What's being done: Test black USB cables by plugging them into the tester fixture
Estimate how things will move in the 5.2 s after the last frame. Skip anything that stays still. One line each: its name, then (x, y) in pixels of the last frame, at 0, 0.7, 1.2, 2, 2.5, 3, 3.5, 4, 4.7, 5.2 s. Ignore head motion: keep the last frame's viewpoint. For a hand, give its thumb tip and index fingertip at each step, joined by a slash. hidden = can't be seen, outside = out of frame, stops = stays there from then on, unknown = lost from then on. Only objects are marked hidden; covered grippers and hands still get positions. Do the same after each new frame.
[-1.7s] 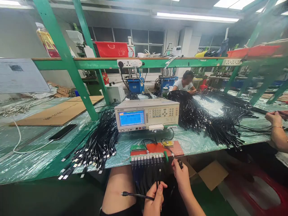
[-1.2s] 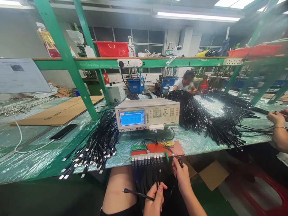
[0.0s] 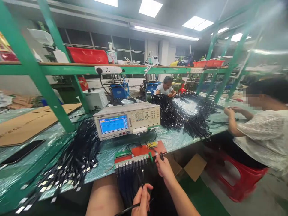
left hand: (145, 187)/(151, 191) (145, 189)/(152, 194) (136, 190)/(145, 192) (146, 189)/(150, 185) (150, 194)/(158, 199) (151, 196)/(156, 202) (147, 194)/(153, 203) (140, 188)/(146, 185) (155, 197)/(161, 196) (157, 197)/(164, 194)

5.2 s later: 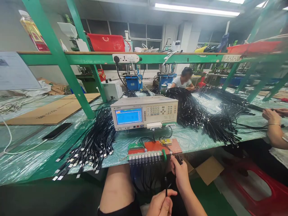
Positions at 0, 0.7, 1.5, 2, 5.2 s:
left hand: (170, 197)/(177, 195) (174, 203)/(178, 205) (165, 195)/(169, 206) (165, 192)/(169, 204) unknown
right hand: (171, 155)/(174, 163) (171, 154)/(171, 160) (170, 155)/(171, 163) (165, 178)/(167, 181) (169, 154)/(171, 165)

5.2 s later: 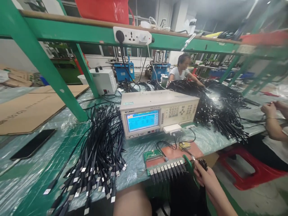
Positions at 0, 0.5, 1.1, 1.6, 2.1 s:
bundle of black USB cables: (176, 189) (173, 198) (178, 203) outside outside
right hand: (194, 161)/(196, 171) (184, 189)/(180, 193) (189, 200)/(181, 204) outside outside

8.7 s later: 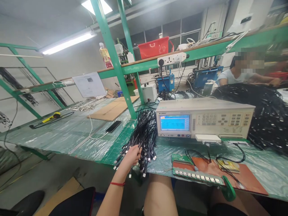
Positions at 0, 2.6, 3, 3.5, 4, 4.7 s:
bundle of black USB cables: (140, 142) (136, 157) (143, 142) (145, 141) (138, 135) (138, 137)
left hand: (140, 151)/(139, 153) (136, 168)/(139, 177) (147, 148)/(146, 152) (150, 150)/(147, 152) (138, 141)/(138, 144) (141, 143)/(139, 144)

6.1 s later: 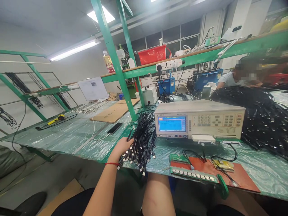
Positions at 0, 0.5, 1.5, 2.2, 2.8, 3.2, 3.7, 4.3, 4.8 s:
bundle of black USB cables: (134, 136) (133, 139) (133, 135) (134, 138) (134, 137) (135, 140) (138, 121) (134, 84) (107, 50)
left hand: (134, 140)/(130, 146) (133, 144)/(131, 146) (132, 138)/(129, 138) (134, 143)/(132, 142) (134, 141)/(132, 141) (136, 143)/(134, 144) (139, 119)/(138, 121) (132, 74)/(132, 77) (102, 36)/(103, 38)

